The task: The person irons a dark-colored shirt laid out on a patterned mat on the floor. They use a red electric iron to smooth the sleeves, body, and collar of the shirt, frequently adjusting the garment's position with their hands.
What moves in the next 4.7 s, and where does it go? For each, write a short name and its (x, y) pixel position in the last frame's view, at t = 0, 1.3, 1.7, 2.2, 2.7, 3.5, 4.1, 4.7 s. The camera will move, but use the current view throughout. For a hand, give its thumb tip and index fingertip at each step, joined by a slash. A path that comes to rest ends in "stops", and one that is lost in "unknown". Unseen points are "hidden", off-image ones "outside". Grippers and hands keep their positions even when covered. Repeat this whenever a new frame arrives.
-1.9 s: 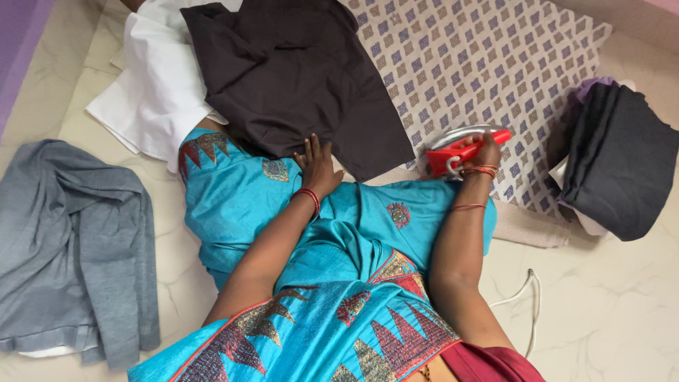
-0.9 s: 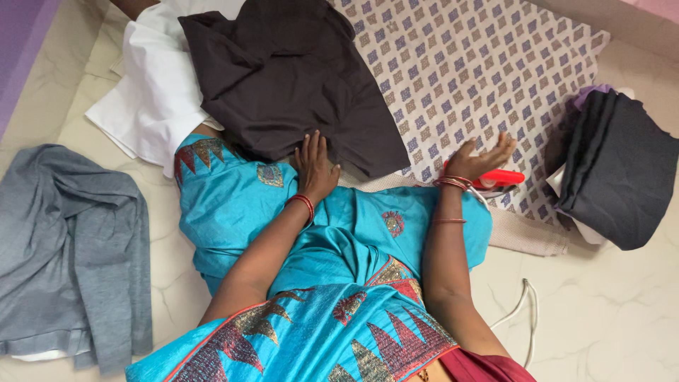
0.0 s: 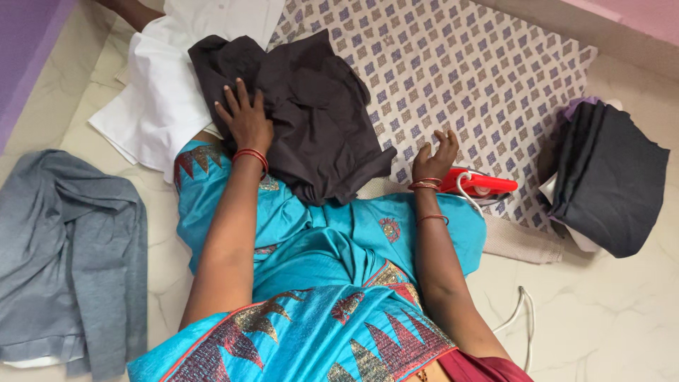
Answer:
red electric iron: (476, 185) (476, 185) (476, 185) (476, 185) (476, 185) (476, 185) (487, 196) (431, 150)
dark short-sleeved shirt: (297, 117) (346, 133) (338, 133) (305, 130) (297, 83) (288, 92) (281, 97) (281, 97)
left hand: (267, 120)/(258, 91) (300, 167)/(294, 159) (290, 139)/(287, 131) (234, 126)/(241, 116) (211, 26)/(177, 5) (277, 145)/(280, 130) (333, 166)/(346, 156) (353, 205)/(345, 153)
right hand: (430, 147)/(437, 134) (425, 154)/(418, 156) (359, 180)/(392, 154) (388, 176)/(385, 158) (450, 116)/(441, 96) (397, 190)/(393, 181) (501, 183)/(516, 194) (436, 146)/(441, 137)

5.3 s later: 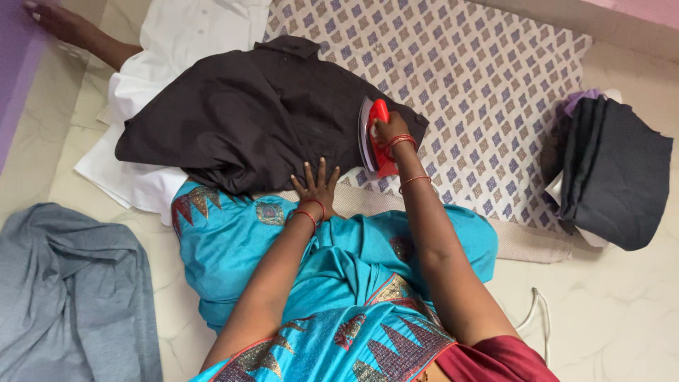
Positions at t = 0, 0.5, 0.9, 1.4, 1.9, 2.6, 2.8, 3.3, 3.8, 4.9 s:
red electric iron: (376, 137) (381, 136) (381, 125) (395, 138) (402, 144) (404, 156) (405, 165) (408, 167) (411, 168) (402, 168)
right hand: (375, 116)/(384, 115) (378, 116)/(378, 119) (380, 105)/(385, 108) (396, 116)/(407, 115) (404, 122)/(415, 124) (408, 137)/(416, 141) (411, 146)/(417, 150) (414, 149)/(416, 153) (415, 148)/(416, 155) (403, 153)/(405, 155)

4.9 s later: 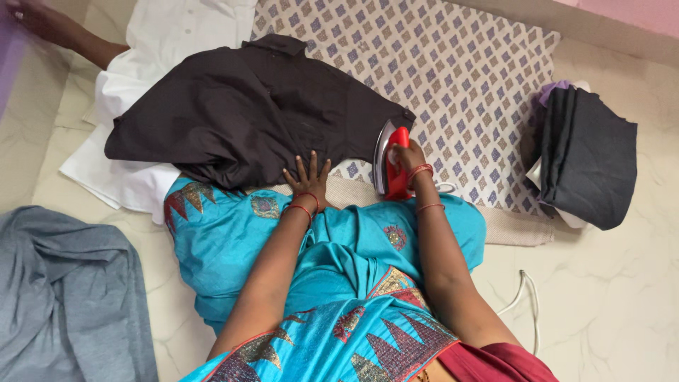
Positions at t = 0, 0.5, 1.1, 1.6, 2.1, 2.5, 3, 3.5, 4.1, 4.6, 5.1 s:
red electric iron: (393, 160) (383, 146) (370, 132) (366, 131) (415, 164) (448, 164) (456, 166) stops
dark short-sleeved shirt: (256, 112) (256, 112) (256, 112) (256, 112) (256, 112) (256, 112) (256, 112) (256, 112) (251, 111) (277, 126) (308, 147)
left hand: (340, 213)/(329, 159) (342, 213)/(328, 157) (339, 214)/(329, 159) (338, 213)/(328, 159) (337, 209)/(327, 157) (337, 209)/(327, 155) (336, 212)/(325, 157) (339, 209)/(325, 157) (307, 174)/(302, 163) (237, 172)/(231, 162) (321, 203)/(312, 191)
right hand: (394, 145)/(395, 148) (383, 129)/(385, 130) (370, 115)/(371, 117) (365, 114)/(367, 116) (416, 156)/(417, 151) (455, 150)/(472, 152) (388, 171)/(385, 158) (383, 175)/(376, 156) (389, 153)/(398, 137) (435, 143)/(437, 141) (365, 189)/(377, 156)

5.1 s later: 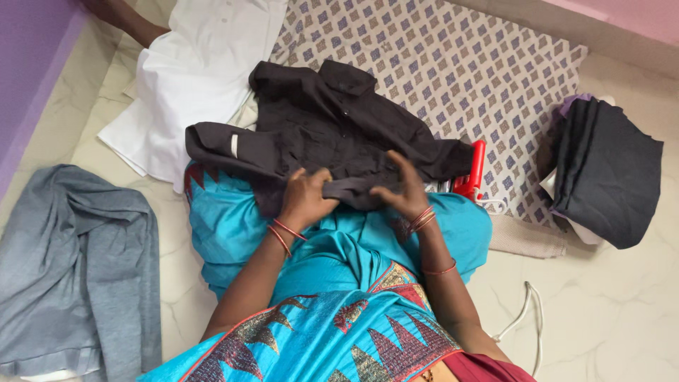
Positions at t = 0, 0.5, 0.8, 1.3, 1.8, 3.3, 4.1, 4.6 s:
red electric iron: (471, 173) (471, 173) (471, 173) (471, 173) (471, 173) (471, 173) (466, 169) (473, 117)
dark short-sleeved shirt: (329, 140) (337, 149) (342, 152) (364, 161) (389, 131) (361, 92) stops
left hand: (337, 195)/(329, 182) (288, 189)/(253, 150) (284, 227)/(274, 176) (246, 198)/(230, 181) (298, 98)/(299, 80) (292, 172)/(301, 154) (234, 161)/(221, 154) (248, 166)/(182, 141)
right hand: (381, 185)/(396, 154) (408, 225)/(401, 200) (450, 201)/(446, 183) (518, 226)/(501, 196) (496, 135)/(493, 133) (446, 172)/(442, 170) (472, 160)/(488, 156) (474, 121)/(491, 112)

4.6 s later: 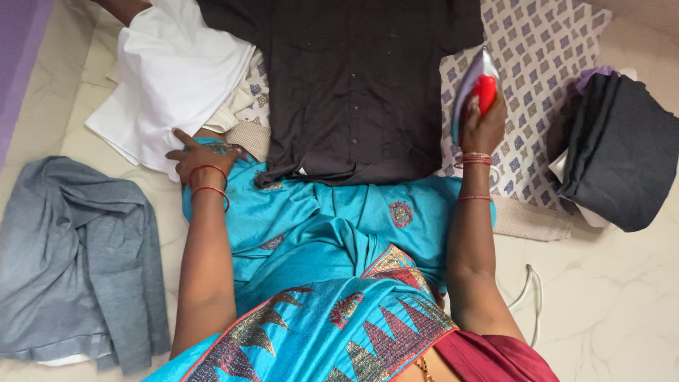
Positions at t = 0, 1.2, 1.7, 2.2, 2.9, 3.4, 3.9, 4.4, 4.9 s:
red electric iron: (475, 100) (395, 129) (400, 137) (401, 138) (412, 140) (418, 139) (417, 131) (416, 133) (415, 139)
right hand: (477, 101)/(495, 90) (397, 107)/(397, 114) (406, 112)/(405, 122) (407, 116)/(407, 126) (425, 114)/(423, 124) (427, 116)/(428, 121) (427, 104)/(426, 113) (428, 104)/(426, 112) (427, 114)/(427, 120)

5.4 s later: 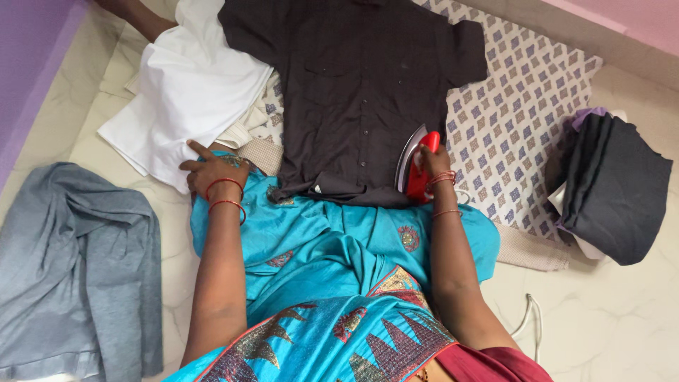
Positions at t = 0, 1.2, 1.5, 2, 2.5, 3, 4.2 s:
red electric iron: (418, 163) (411, 159) (409, 161) (405, 163) (402, 154) (397, 150) (395, 163)
right hand: (420, 144)/(420, 152) (413, 138)/(413, 144) (409, 146)/(413, 152) (405, 149)/(410, 154) (402, 138)/(404, 140) (397, 132)/(399, 135) (393, 149)/(395, 149)

